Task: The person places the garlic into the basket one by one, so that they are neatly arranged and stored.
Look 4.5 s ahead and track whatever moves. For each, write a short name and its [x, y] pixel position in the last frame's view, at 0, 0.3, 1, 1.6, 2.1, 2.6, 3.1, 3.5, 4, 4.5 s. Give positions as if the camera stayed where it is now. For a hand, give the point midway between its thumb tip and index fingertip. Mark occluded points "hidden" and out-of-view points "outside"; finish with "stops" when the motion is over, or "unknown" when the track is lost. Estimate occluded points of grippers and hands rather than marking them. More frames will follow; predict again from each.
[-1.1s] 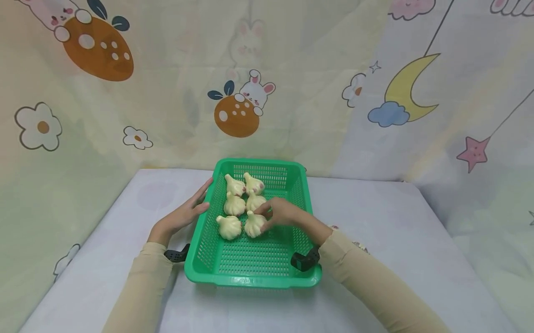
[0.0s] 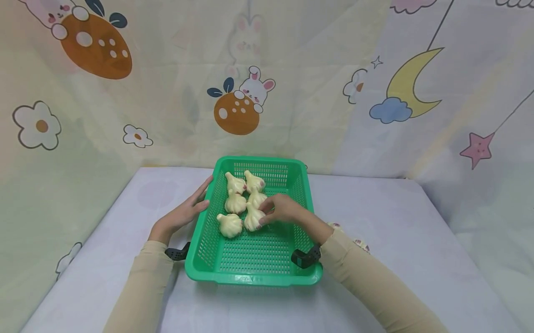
right hand: [261, 218] [259, 218] [258, 217] [256, 210] [279, 200] [341, 196] [360, 200] [362, 214] [357, 229] [359, 234]

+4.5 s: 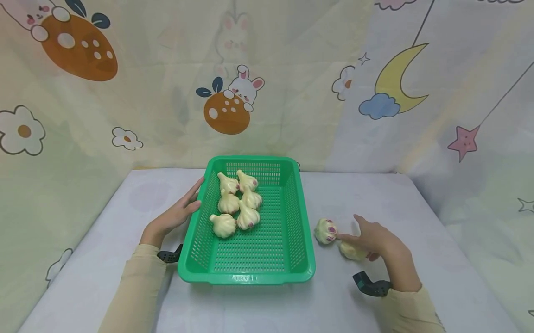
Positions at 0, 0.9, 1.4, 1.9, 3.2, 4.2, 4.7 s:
garlic bulb: [351, 248] [359, 241] [362, 240] [363, 234] [356, 216] stops
right hand: [351, 229] [359, 238] [361, 238] [364, 233] [358, 219] stops

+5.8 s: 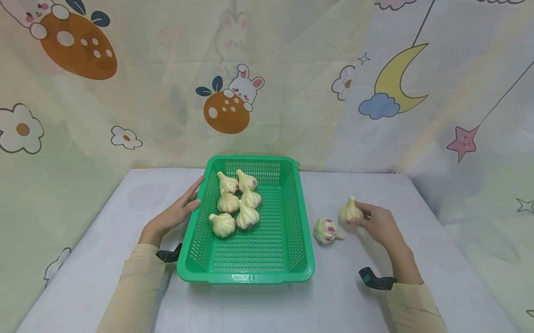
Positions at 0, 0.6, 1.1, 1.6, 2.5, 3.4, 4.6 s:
garlic bulb: [350, 212] [346, 207] [344, 205] [339, 204] [327, 204] [298, 216] [270, 240]
right hand: [355, 214] [353, 209] [351, 207] [347, 206] [333, 207] [303, 221] [277, 242]

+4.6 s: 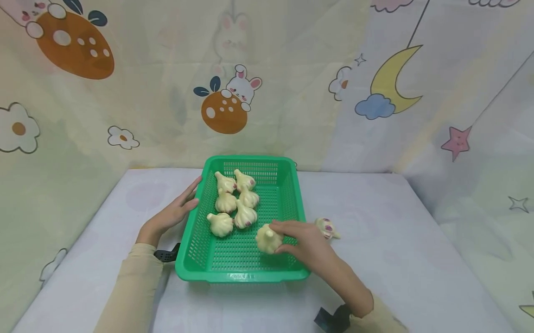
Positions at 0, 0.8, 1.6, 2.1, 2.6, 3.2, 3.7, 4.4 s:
garlic bulb: [269, 239] [254, 245] [231, 244] [231, 250] [222, 249] [220, 246] stops
right hand: [275, 241] [257, 246] [233, 245] [233, 251] [225, 252] [223, 247] [222, 245] [229, 223]

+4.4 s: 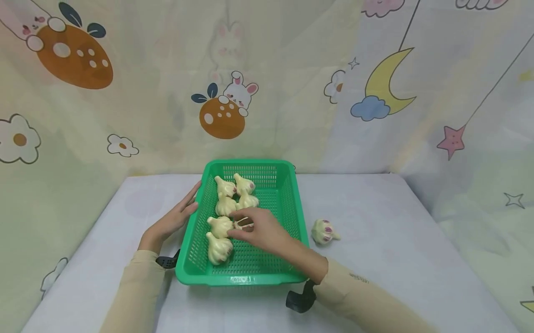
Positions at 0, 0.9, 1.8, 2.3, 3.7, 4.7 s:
garlic bulb: [323, 232] [323, 232] [325, 232] [332, 230] [336, 214] [335, 210]
right hand: [230, 227] [334, 209] [330, 218] [336, 218] [339, 213] [340, 213]

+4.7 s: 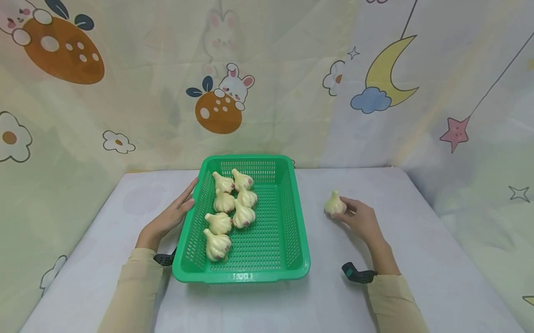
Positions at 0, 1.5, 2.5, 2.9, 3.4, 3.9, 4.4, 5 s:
garlic bulb: [335, 206] [326, 192] [278, 214] [263, 224] [256, 234] [249, 239] [247, 242] [245, 242]
right hand: [340, 209] [331, 195] [282, 217] [266, 228] [258, 235] [252, 240] stops

